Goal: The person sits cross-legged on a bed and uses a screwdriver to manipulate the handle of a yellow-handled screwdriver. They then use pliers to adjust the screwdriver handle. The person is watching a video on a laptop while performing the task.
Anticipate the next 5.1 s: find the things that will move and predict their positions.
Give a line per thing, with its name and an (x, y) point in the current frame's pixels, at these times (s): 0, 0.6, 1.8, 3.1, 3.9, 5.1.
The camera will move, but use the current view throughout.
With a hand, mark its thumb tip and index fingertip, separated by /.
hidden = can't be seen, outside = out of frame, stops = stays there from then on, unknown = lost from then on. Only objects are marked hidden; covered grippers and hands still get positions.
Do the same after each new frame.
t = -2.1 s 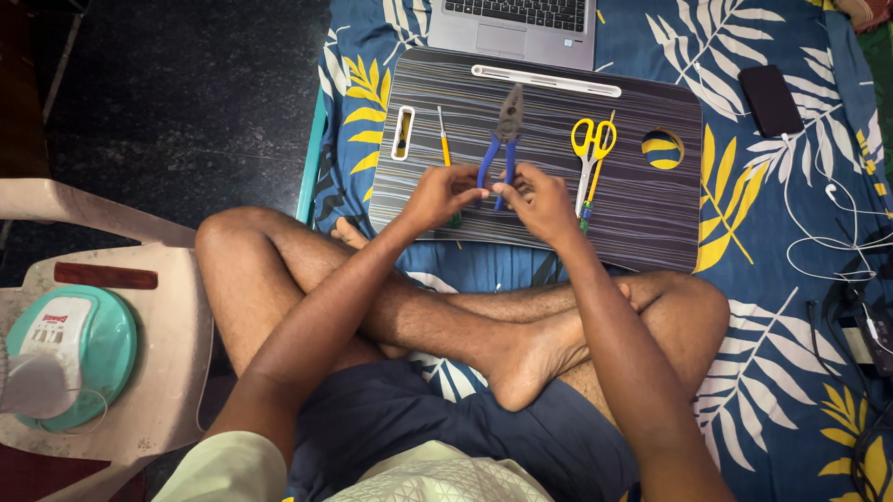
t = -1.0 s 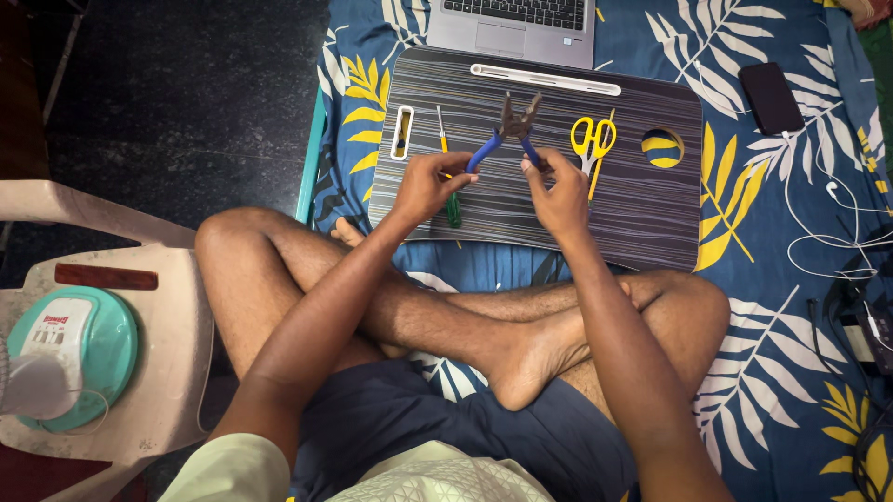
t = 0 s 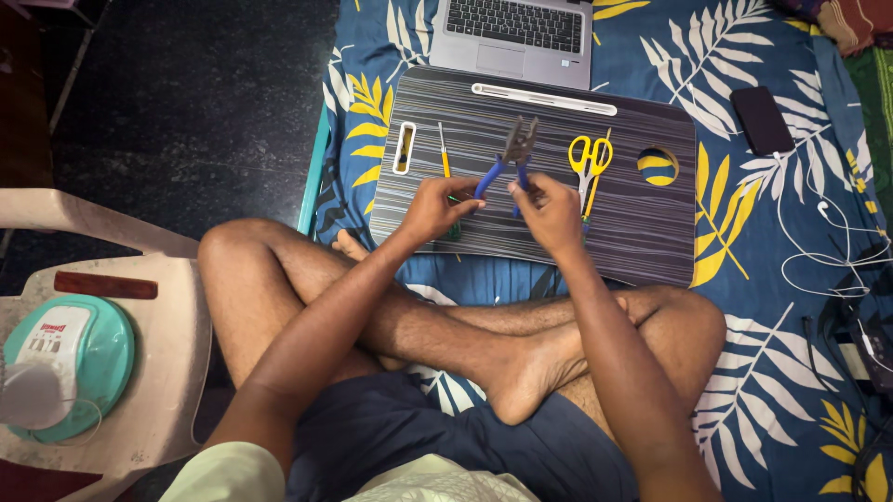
blue-handled pliers: (512, 162) (514, 146) (574, 187) (542, 163) (539, 184) (538, 143)
left hand: (483, 206)/(483, 182) (489, 202)/(498, 180) (500, 223)/(506, 219) (495, 207)/(499, 198) (499, 235)/(500, 221) (503, 201)/(488, 177)
right hand: (510, 187)/(515, 184) (507, 187)/(507, 177) (541, 160)/(541, 157) (523, 181)/(524, 181) (506, 189)/(507, 188) (531, 171)/(529, 168)

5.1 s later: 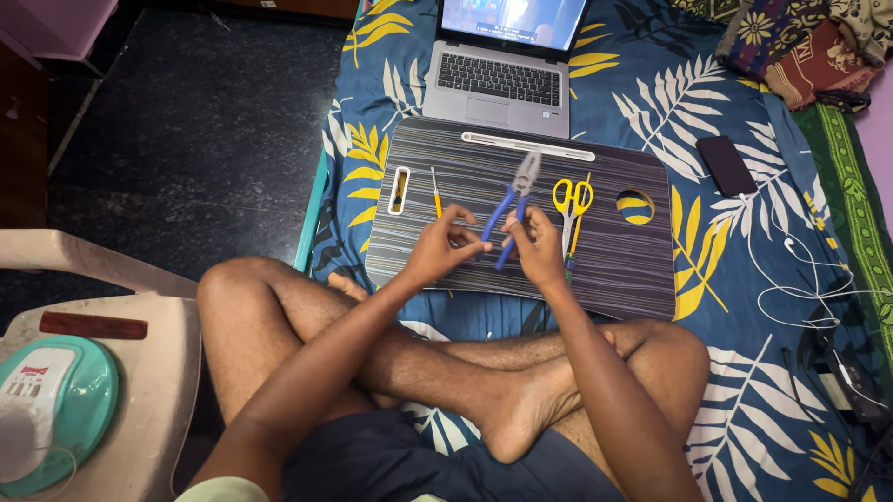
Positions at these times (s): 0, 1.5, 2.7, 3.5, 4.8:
blue-handled pliers: (516, 197) (484, 216) (488, 214) (491, 214) (479, 212)
left hand: (487, 248)/(473, 227) (480, 251)/(478, 240) (476, 246)/(479, 231) (476, 247)/(476, 232) (470, 239)/(474, 224)
right hand: (511, 221)/(509, 219) (489, 240)/(484, 231) (490, 237)/(495, 235) (496, 230)/(504, 232) (484, 242)/(490, 231)

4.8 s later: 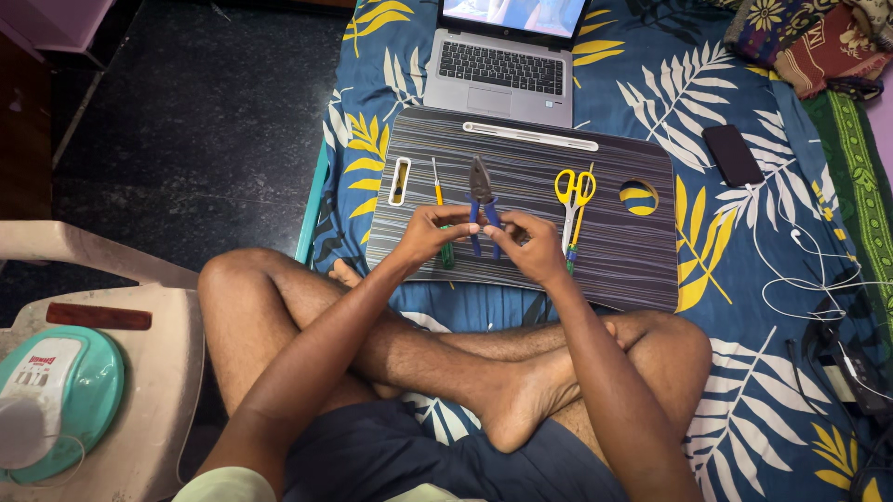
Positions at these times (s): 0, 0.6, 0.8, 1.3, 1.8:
blue-handled pliers: (483, 202) (476, 219) (473, 225) (472, 242) (474, 240)

